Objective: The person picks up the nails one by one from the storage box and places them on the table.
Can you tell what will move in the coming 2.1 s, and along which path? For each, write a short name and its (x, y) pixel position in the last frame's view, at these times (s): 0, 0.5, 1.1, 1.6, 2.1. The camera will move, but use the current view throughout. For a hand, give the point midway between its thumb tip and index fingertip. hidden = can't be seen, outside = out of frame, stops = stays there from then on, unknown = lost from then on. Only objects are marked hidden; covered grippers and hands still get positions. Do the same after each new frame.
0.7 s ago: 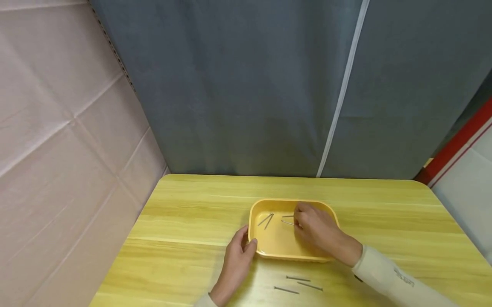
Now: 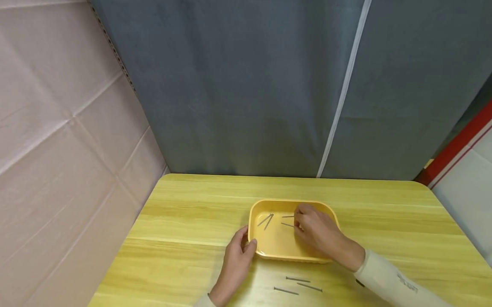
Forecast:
gray metal nail: (289, 225) (289, 226) (290, 230) (292, 233) (293, 237)
right hand: (299, 227) (299, 230) (300, 234) (303, 238) (303, 242)

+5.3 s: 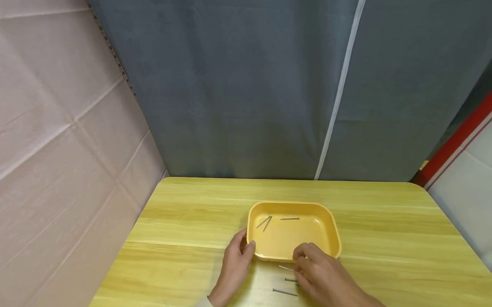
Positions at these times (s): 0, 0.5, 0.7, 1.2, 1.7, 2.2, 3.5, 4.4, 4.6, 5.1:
gray metal nail: (288, 269) (286, 279) (286, 282) (287, 286) (290, 288) (296, 290) (308, 298) stops
right hand: (298, 274) (296, 285) (298, 290) (299, 293) (302, 296) (310, 300) (321, 305) (318, 303) (316, 302) (309, 292)

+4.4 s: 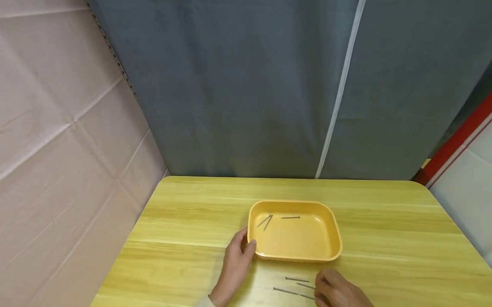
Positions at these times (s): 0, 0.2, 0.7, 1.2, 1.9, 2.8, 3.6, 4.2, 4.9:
right hand: (319, 302) (317, 301) (310, 291) (305, 281) (305, 266) (294, 240) (287, 227) (284, 222) (277, 219)

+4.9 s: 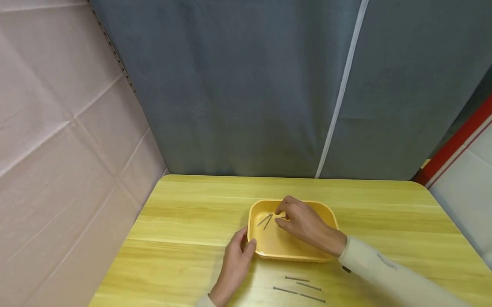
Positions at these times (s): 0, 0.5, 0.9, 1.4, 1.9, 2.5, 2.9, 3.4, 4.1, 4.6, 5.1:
right hand: (278, 219) (275, 217) (277, 215) (270, 211) (268, 215) (267, 216) (271, 220) (276, 222) stops

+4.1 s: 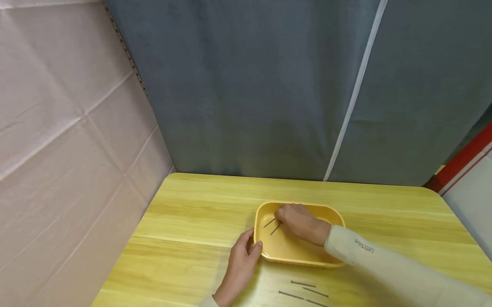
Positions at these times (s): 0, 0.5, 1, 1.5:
right hand: (284, 226) (286, 228) (286, 226) (294, 230)

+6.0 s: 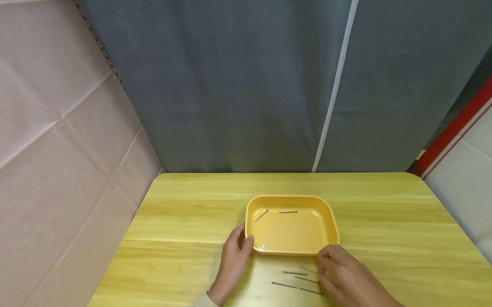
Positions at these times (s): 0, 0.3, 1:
right hand: (320, 278) (320, 284) (324, 289)

